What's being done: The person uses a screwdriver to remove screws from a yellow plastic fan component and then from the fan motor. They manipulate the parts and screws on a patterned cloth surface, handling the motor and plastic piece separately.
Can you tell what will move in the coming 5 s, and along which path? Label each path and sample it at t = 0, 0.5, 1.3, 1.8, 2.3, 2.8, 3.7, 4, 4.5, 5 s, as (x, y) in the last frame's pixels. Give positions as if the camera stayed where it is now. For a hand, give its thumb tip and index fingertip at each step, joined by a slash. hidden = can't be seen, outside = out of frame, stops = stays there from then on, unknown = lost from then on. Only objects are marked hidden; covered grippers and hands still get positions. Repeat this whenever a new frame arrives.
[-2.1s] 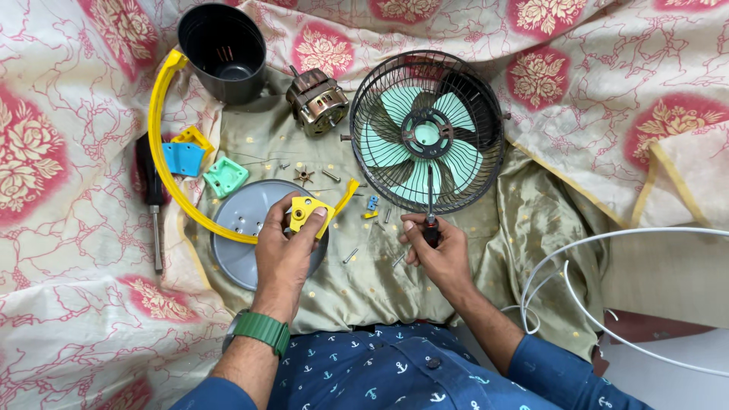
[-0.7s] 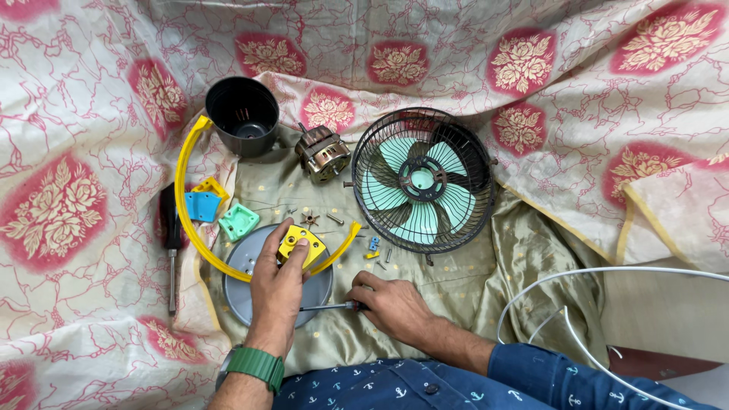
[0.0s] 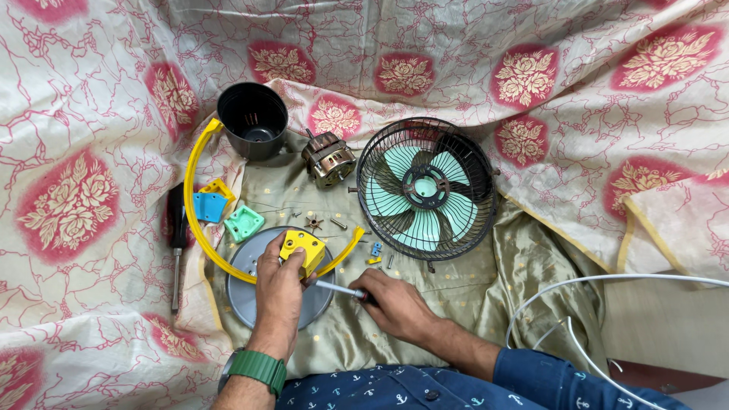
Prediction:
yellow plastic bracket block: (303, 248) (317, 252) (331, 258) (323, 256) (325, 251) (327, 249) (326, 248) (328, 247) (347, 235) (350, 232)
red and black screwdriver: (354, 293) (386, 251) (387, 252) (384, 253) (388, 248) (399, 239) (386, 238) stops
long silver screw: hidden (361, 272) (358, 270) (358, 269) (359, 256) (359, 244) (338, 246) (346, 247) hidden hidden
left hand: (299, 248)/(292, 231) (310, 250)/(305, 229) (320, 254)/(317, 247) (339, 268)/(315, 239) (328, 256)/(316, 246) (329, 253)/(318, 245) (336, 255)/(320, 241) (343, 257)/(321, 234) (334, 264)/(343, 230) (331, 268)/(352, 239)
right hand: (363, 302)/(356, 289) (363, 260)/(356, 255) (366, 255)/(358, 252) (361, 257)/(355, 252) (363, 254)/(359, 247) (375, 242)/(374, 238) (351, 254)/(351, 246) (353, 252)/(354, 244) (364, 253)/(366, 246) (365, 254)/(364, 248)

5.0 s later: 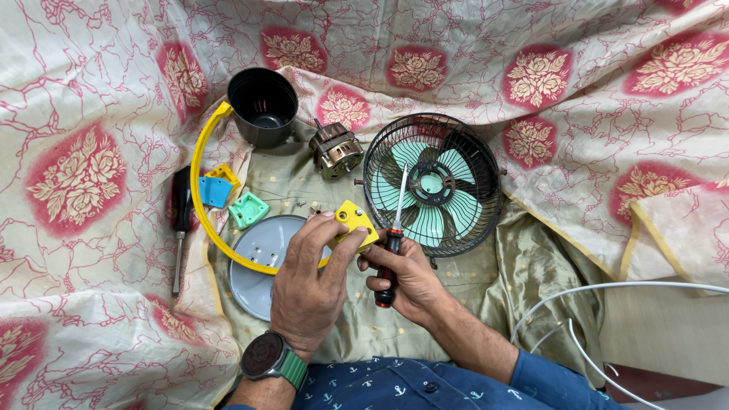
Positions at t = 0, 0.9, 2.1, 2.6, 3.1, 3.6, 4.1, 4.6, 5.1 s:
yellow plastic bracket block: (355, 224) (357, 225) (357, 224) (356, 224) (356, 225) (350, 228) (341, 235) (306, 226) (282, 224)
red and black screwdriver: (394, 237) (393, 239) (397, 238) (396, 236) (397, 235) (396, 236) (389, 237) (372, 246) (358, 258)
left hand: (336, 258)/(359, 230) (336, 262)/(363, 233) (336, 262)/(363, 232) (336, 261)/(363, 232) (335, 263)/(362, 232) (333, 261)/(358, 226) (338, 262)/(340, 217) (320, 239)/(298, 210) (296, 233)/(274, 212)
right hand: (369, 247)/(368, 241) (367, 252)/(365, 243) (372, 249)/(373, 244) (371, 248)/(370, 240) (372, 249)/(371, 239) (371, 248)/(368, 239) (365, 245)/(356, 234) (369, 245)/(352, 244) (362, 271)/(359, 248)

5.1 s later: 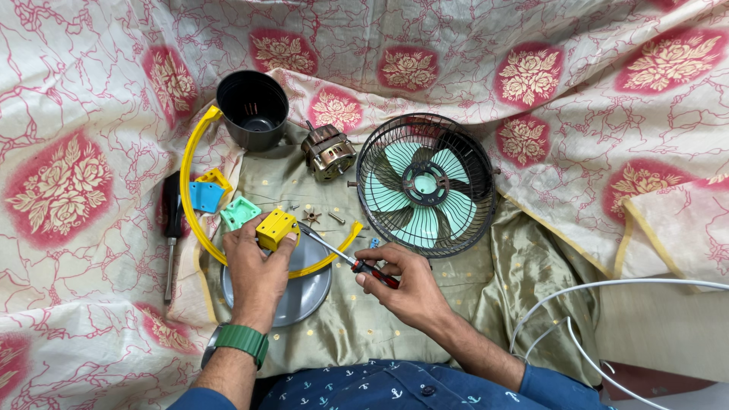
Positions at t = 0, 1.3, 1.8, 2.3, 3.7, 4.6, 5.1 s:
right hand: (358, 276)/(355, 253) (351, 284)/(365, 258) (355, 288)/(368, 264) (354, 277)/(364, 267) (354, 272)/(362, 273) stops

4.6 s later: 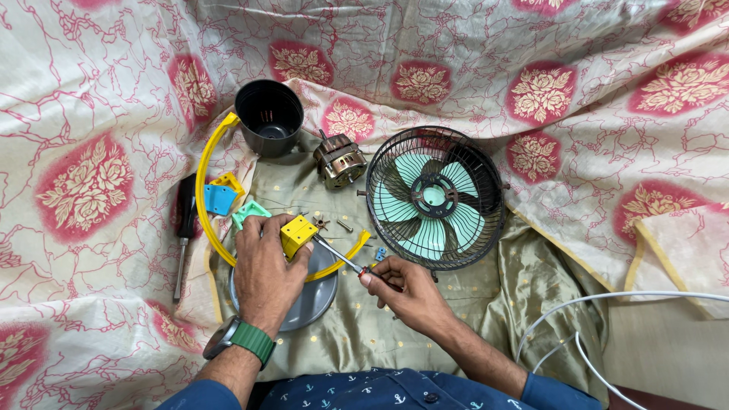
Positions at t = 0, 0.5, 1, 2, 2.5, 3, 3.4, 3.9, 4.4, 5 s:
yellow plastic bracket block: (298, 235) (301, 234) (299, 237) (298, 237) (297, 238) (296, 240) (285, 239) (354, 255) (350, 249) (349, 239)
red and black screwdriver: (361, 271) (363, 272) (362, 272) (361, 274) (359, 276) (358, 277) (364, 274) (386, 252) (388, 246) (396, 245)
left hand: (310, 248)/(287, 220) (313, 248)/(292, 220) (310, 251)/(289, 222) (310, 250)/(289, 222) (309, 252)/(288, 224) (307, 253)/(286, 224) (302, 245)/(271, 227) (356, 277)/(345, 237) (364, 268)/(328, 227) (350, 266)/(331, 216)
right hand: (362, 278)/(370, 281) (364, 279)/(369, 283) (362, 275)/(363, 283) (362, 278)/(363, 287) (361, 283)/(365, 288) (354, 290)/(362, 290) (360, 286)/(367, 282) (366, 249)/(356, 255) (368, 249)/(361, 242) (367, 263)/(362, 227)

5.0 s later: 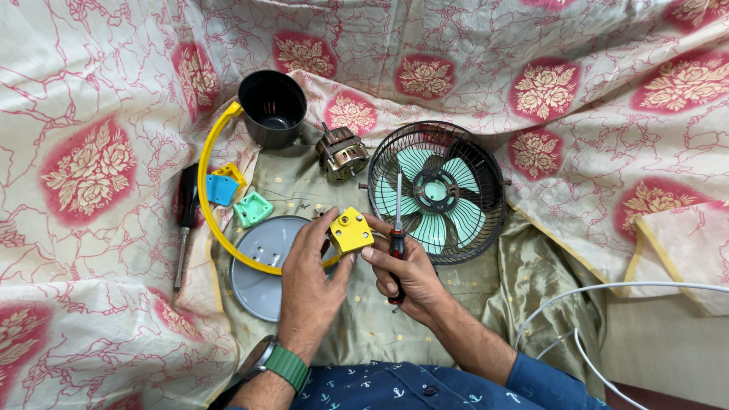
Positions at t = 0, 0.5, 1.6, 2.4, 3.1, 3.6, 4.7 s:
left hand: (351, 258)/(333, 208) (353, 261)/(340, 211) (360, 253)/(337, 214) (360, 258)/(343, 212) (342, 235)/(339, 223) (346, 235)/(339, 223) (353, 245)/(350, 234)
right hand: (369, 255)/(364, 221) (376, 248)/(366, 223) (374, 256)/(374, 232) (378, 247)/(369, 235) (376, 252)/(369, 235) (374, 254)/(367, 237) (366, 261)/(363, 243)

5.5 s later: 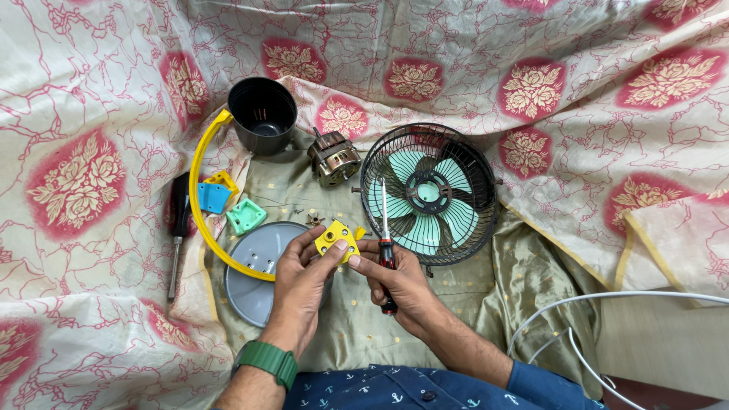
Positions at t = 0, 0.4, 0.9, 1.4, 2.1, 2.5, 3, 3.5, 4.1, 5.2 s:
yellow plastic bracket block: (337, 241) (334, 241) (292, 249) (273, 247) (283, 236) (280, 232) (277, 233) (277, 234) (277, 235) (326, 236)
red and black screwdriver: (386, 247) (384, 247) (364, 252) (353, 266) (355, 265) (352, 261) (347, 264) (346, 266) (344, 268) (374, 240)
left hand: (338, 246)/(324, 230) (330, 238)/(331, 219) (275, 243)/(307, 235) (256, 241)/(291, 231) (264, 222)/(279, 217) (266, 208)/(280, 218) (263, 209)/(279, 218) (262, 211)/(276, 221) (264, 212)/(275, 225) (328, 239)/(319, 216)
right hand: (354, 262)/(356, 249) (352, 262)/(356, 251) (364, 274)/(363, 247) (358, 286)/(350, 257) (357, 282)/(351, 256) (355, 280)/(352, 248) (353, 279)/(352, 260) (353, 270)/(351, 271) (350, 275)/(348, 278) (358, 245)/(349, 248)

